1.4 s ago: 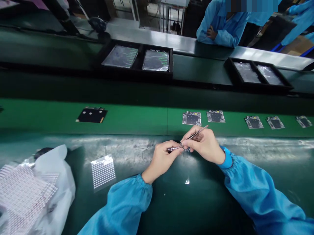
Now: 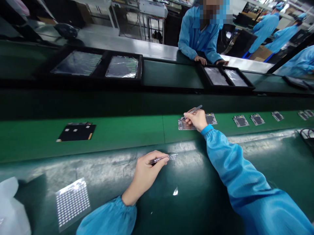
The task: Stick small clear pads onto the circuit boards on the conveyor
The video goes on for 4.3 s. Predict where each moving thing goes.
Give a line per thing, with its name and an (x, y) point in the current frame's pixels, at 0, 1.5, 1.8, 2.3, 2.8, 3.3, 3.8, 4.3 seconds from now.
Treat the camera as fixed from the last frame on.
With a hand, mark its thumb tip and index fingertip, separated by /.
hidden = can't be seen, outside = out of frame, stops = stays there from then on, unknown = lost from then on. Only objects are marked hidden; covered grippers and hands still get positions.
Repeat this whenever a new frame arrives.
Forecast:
metal tweezers: (192, 112) (183, 155) (184, 156) (184, 154) (185, 154) (186, 154) (188, 155) (195, 142)
narrow strip of clear pads: (164, 159) (167, 161) (169, 161) (172, 158) (172, 159) (174, 160) (176, 159) (177, 159)
left hand: (166, 158)/(168, 159) (171, 162)/(171, 158) (175, 167)/(175, 157) (171, 162)/(172, 157) (170, 160)/(173, 160) stops
right hand: (183, 113)/(187, 115) (177, 166)/(176, 155) (178, 161)/(178, 157) (179, 159)/(178, 154) (180, 158)/(178, 158) (180, 159)/(179, 160) (181, 161)/(179, 152) (192, 141)/(187, 144)

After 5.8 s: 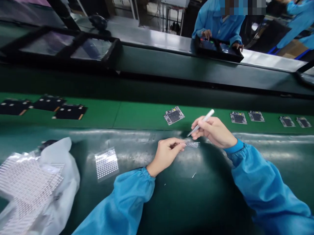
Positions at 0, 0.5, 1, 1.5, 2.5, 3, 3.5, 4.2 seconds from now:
metal tweezers: (201, 123) (201, 138) (202, 137) (197, 109) (197, 109) (197, 113) (204, 114) hidden
right hand: (198, 121)/(194, 127) (195, 141)/(194, 140) (193, 141)/(191, 141) (189, 112)/(190, 111) (189, 112)/(192, 111) (199, 114)/(193, 115) (204, 117)/(199, 112) (206, 134)/(204, 136)

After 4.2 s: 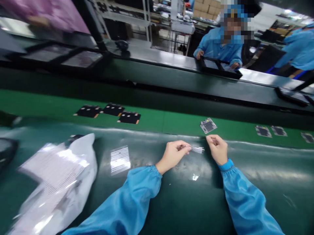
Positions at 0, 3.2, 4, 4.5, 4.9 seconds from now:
metal tweezers: hidden (103, 101) (219, 129) (206, 129) (204, 133)
narrow strip of clear pads: (195, 149) hidden (193, 141) (192, 140) (187, 140)
circuit board with black back: (89, 112) (93, 111) (136, 109) stops
right hand: (208, 139)/(207, 141) (105, 104)/(110, 104) (210, 130)/(209, 129) (197, 132)/(197, 131) (194, 135)/(194, 136)

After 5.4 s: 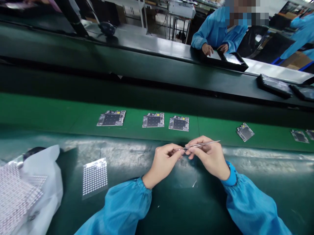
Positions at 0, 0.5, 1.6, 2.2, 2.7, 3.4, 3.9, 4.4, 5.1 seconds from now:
metal tweezers: (201, 145) (209, 126) (197, 115) (203, 117) (200, 139) (200, 137) (193, 111) (196, 113) (215, 134)
narrow strip of clear pads: (182, 150) (189, 152) (189, 151) (189, 151) (182, 149) (185, 150) (189, 151) stops
right hand: (189, 148)/(189, 148) (196, 127)/(198, 127) (189, 116)/(192, 117) (194, 115)/(197, 116) (188, 145)/(189, 145) (188, 141)/(190, 141) (183, 113)/(187, 113) (186, 115)/(189, 116) (206, 135)/(207, 135)

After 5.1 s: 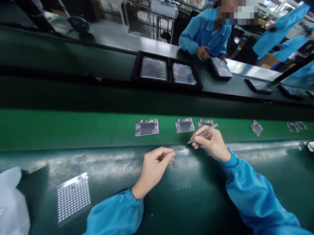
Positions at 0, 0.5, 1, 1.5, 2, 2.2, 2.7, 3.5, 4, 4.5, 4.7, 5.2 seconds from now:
metal tweezers: (203, 134) (191, 150) (186, 154) (205, 143) (201, 146) (200, 146) (199, 131) (184, 115) (188, 117) (195, 117) (188, 123) (187, 133)
narrow strip of clear pads: (179, 152) (177, 154) (172, 156) (173, 156) (173, 155) (174, 155) (173, 156) (172, 157) (172, 156) (172, 156) stops
right hand: (194, 136)/(196, 136) (185, 154)/(184, 151) (180, 155)/(179, 155) (199, 144)/(195, 145) (189, 149)/(189, 154) (188, 149)/(189, 154) (186, 135)/(190, 134) (173, 119)/(179, 117) (178, 120)/(183, 119) (187, 118)/(188, 119) (190, 126)/(183, 124) (193, 139)/(195, 145)

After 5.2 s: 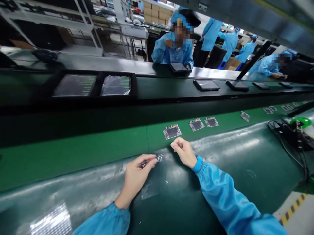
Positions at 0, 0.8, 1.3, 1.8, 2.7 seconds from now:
metal tweezers: (167, 139) (169, 156) (171, 156) (167, 159) (166, 158)
narrow strip of clear pads: (154, 161) (156, 159) (159, 158) (154, 163) (151, 162)
right hand: (171, 143)/(174, 148) (156, 160)/(156, 153) (159, 159)/(158, 158) (159, 164)/(158, 160) (158, 162)/(157, 161)

